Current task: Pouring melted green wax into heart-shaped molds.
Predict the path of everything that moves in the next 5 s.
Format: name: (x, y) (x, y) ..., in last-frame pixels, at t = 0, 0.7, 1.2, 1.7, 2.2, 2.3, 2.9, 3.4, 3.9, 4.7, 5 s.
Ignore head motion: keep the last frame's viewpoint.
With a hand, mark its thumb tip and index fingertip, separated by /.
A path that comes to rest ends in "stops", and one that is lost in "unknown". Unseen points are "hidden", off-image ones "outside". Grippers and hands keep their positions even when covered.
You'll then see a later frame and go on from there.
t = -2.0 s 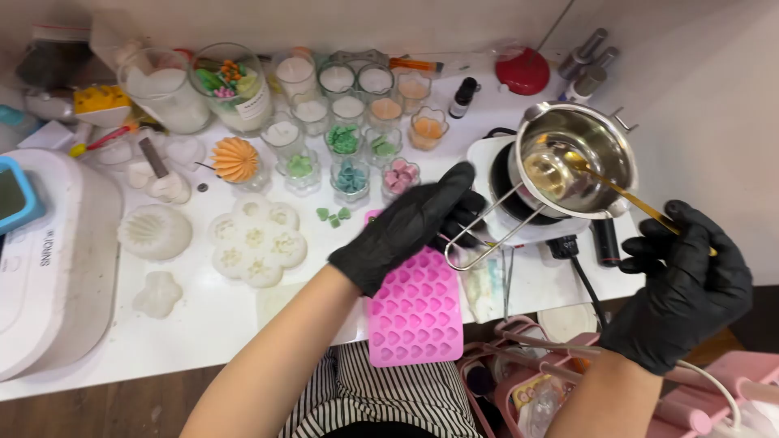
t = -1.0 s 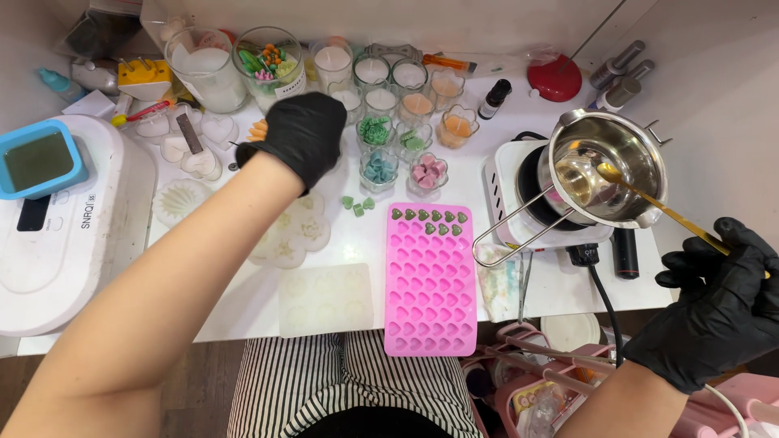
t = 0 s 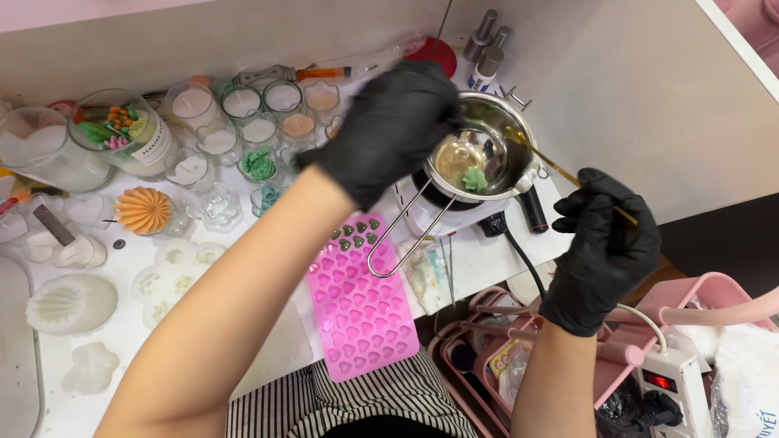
gold long-handled spoon: (570, 178) (581, 143) (558, 126) (554, 142) (576, 187) (581, 190) (576, 189) (608, 203) (604, 194) (604, 193) (610, 176)
light green wax flower piece: (473, 179) (473, 179) (473, 179) (473, 179) (473, 179) (473, 179) (473, 179) (482, 161) (480, 166) (475, 168) (476, 171)
bunch of small green wax hearts: (173, 248) (173, 248) (219, 237) (248, 230) (378, 162) (424, 149) (477, 172) (474, 178) (476, 186) stops
left hand: (448, 127)/(449, 119) (241, 249)/(255, 224) (269, 247)/(281, 215) (280, 230)/(281, 215) (372, 139)/(396, 138) (433, 119)/(441, 125) (433, 140)/(423, 130) (441, 225)/(455, 240) (469, 254)/(475, 242) (471, 255)/(476, 241) (474, 261)/(479, 247)
right hand: (597, 194)/(592, 182) (602, 195)/(585, 186) (599, 187)/(585, 174) (586, 188)/(565, 178) (607, 209)/(598, 194) (611, 213)/(605, 200) (614, 204)/(607, 194) (654, 215)/(638, 209) (648, 205)/(639, 199) (652, 206)/(642, 198) (652, 183)/(645, 179)

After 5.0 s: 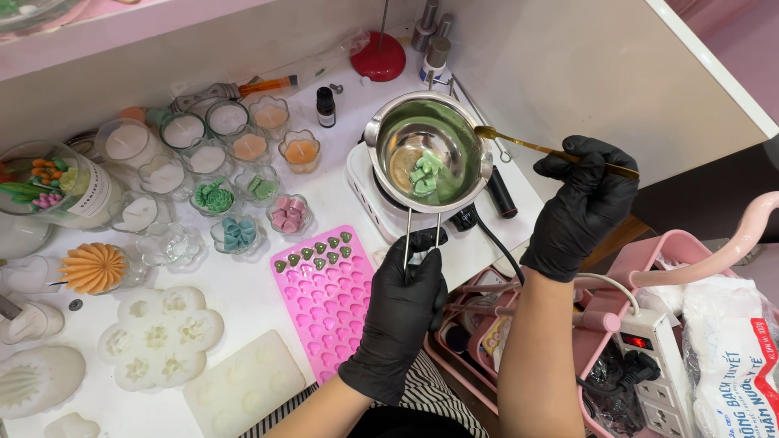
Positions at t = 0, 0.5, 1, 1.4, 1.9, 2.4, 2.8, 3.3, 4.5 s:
gold long-handled spoon: (556, 152) (565, 153) (557, 169) (515, 161) (459, 165) (467, 158) (425, 149) stops
steel melting pot with wire handle: (427, 152) (429, 153) (424, 151) (427, 150) (406, 128) stops
bunch of small green wax hearts: (424, 185) (427, 185) (422, 184) (423, 183) (384, 155) stops
translucent rectangular silicone mold: (245, 386) (245, 386) (245, 386) (245, 386) (245, 386) (245, 386) (245, 386) (245, 386) (219, 399)
left hand: (438, 258)/(441, 242) (439, 258)/(443, 242) (433, 251)/(439, 236) (415, 249)/(438, 247) (307, 295)/(327, 267) (203, 349)/(218, 322) (206, 358)/(224, 333) (248, 366)/(255, 342) (254, 433)/(208, 374)
right hand: (594, 157)/(588, 153) (610, 156)/(594, 154) (612, 168)/(596, 163) (537, 154)/(535, 148) (472, 167)/(471, 161) (476, 159)/(483, 136) (530, 219)/(535, 209) (427, 253)/(439, 248) (223, 324)/(198, 290)

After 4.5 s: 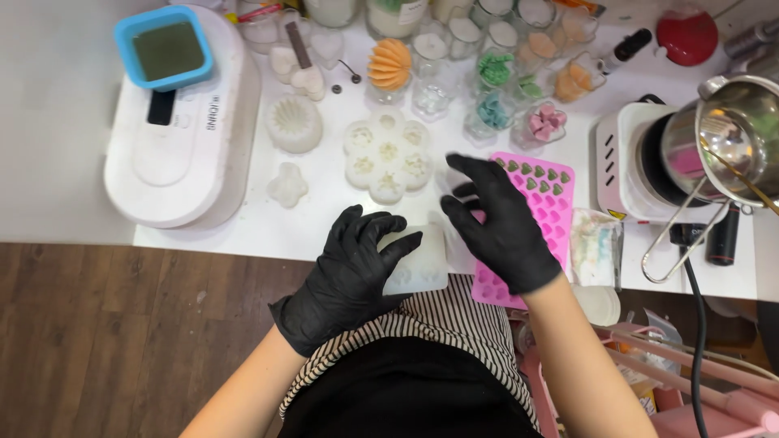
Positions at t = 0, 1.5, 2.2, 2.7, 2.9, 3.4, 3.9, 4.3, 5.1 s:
translucent rectangular silicone mold: (411, 258) (458, 168) stops
pink silicone heart mold: (526, 229) (526, 229) (526, 229) (529, 237) (529, 236) (500, 266) (496, 276) (496, 279) (512, 251)
left hand: (408, 304)/(419, 234) (486, 189)/(443, 128) (475, 224)/(460, 221) (500, 287)/(497, 306) (501, 288)/(494, 307) (458, 316)/(446, 329) (454, 329)/(452, 338) (454, 331)/(447, 345) (487, 297)/(493, 309)
right hand: (446, 205)/(451, 164) (600, 283)/(602, 258) (583, 287)/(577, 284) (590, 301)/(590, 301) (603, 297)/(596, 310) (558, 251)/(565, 238) (560, 251)/(557, 247) (561, 249)/(555, 250) (575, 214)/(569, 219)

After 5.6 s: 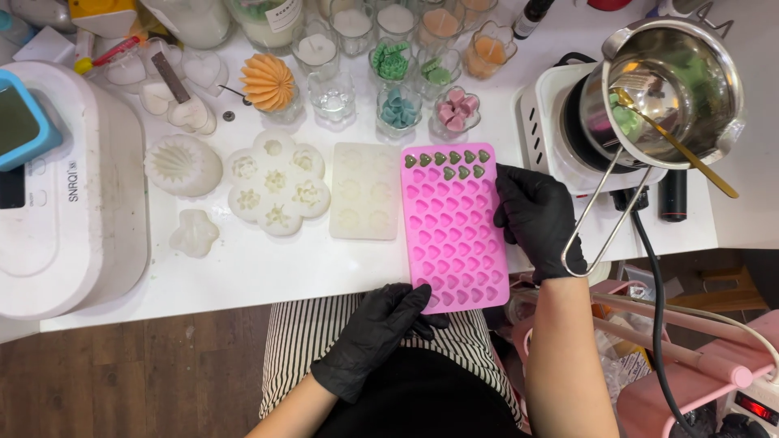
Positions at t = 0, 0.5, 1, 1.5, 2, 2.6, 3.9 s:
curved metal tweezers: hidden (573, 222) (589, 255) (500, 230) (489, 203) (491, 199) (498, 197)
left hand: (425, 296)/(435, 308) (414, 290)/(408, 323) (417, 292)/(424, 246) (424, 231)/(421, 193) (412, 232)/(418, 211) stops
right hand: (498, 183)/(491, 176) (570, 246)/(589, 224) (612, 274)/(615, 258) (473, 226)/(474, 203) (475, 200)/(481, 175) (479, 196)/(487, 176) (485, 194)/(492, 172)

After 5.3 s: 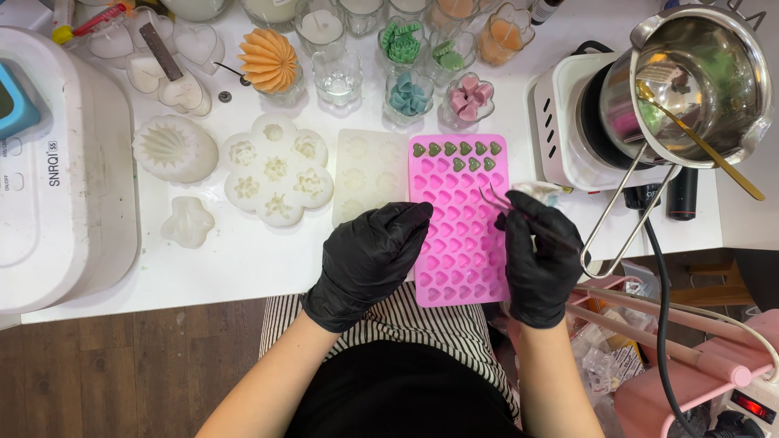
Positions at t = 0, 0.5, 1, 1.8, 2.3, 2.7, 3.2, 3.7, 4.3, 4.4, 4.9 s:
curved metal tweezers: (528, 221) (557, 228) (542, 211) (549, 209) (542, 206) (547, 204) (548, 202) (547, 202) (538, 204) (537, 204) (519, 207)
right hand: (512, 218)/(518, 197) (552, 235)/(568, 216) (527, 212)/(539, 198) (535, 208)/(545, 187) (530, 203)/(541, 191) (537, 204)/(543, 182) (535, 200)/(547, 190) (532, 202)/(545, 186) (522, 205)/(536, 193) (525, 204)/(536, 192) (514, 212)/(514, 186)

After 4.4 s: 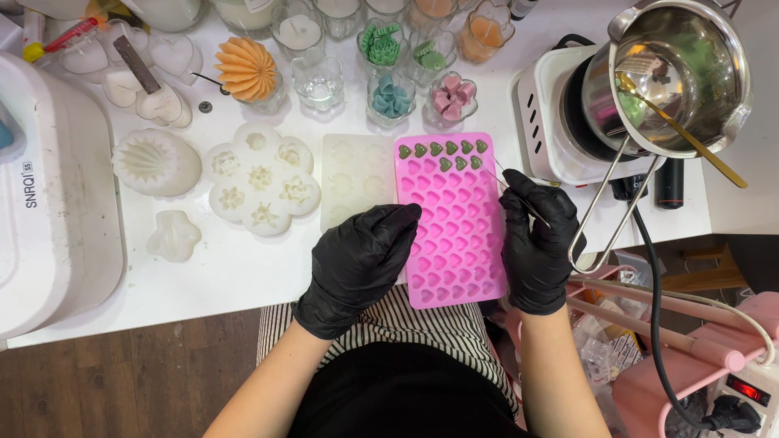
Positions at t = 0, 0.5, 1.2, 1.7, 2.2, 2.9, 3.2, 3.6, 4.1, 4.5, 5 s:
curved metal tweezers: (521, 198) (503, 202) (505, 201) (495, 207) (540, 210) (524, 188) (523, 189) (523, 187) (519, 187) (513, 197) (516, 188)
left hand: (409, 233)/(417, 209) (410, 233)/(417, 211) (409, 231)/(416, 209) (409, 231)/(416, 207) (410, 233)/(415, 208) (476, 227)/(483, 188) (479, 225)/(487, 186) (480, 225)/(486, 186) (481, 224)/(486, 185) (465, 232)/(477, 195) (458, 231)/(476, 199)
right hand: (510, 199)/(519, 187) (499, 207)/(497, 182) (500, 208)/(501, 184) (504, 227)/(488, 198) (532, 204)/(539, 195) (509, 191)/(523, 176) (510, 193)/(526, 177) (507, 189)/(523, 174) (508, 187)/(515, 167) (498, 192)/(507, 178) (495, 189)/(511, 167)

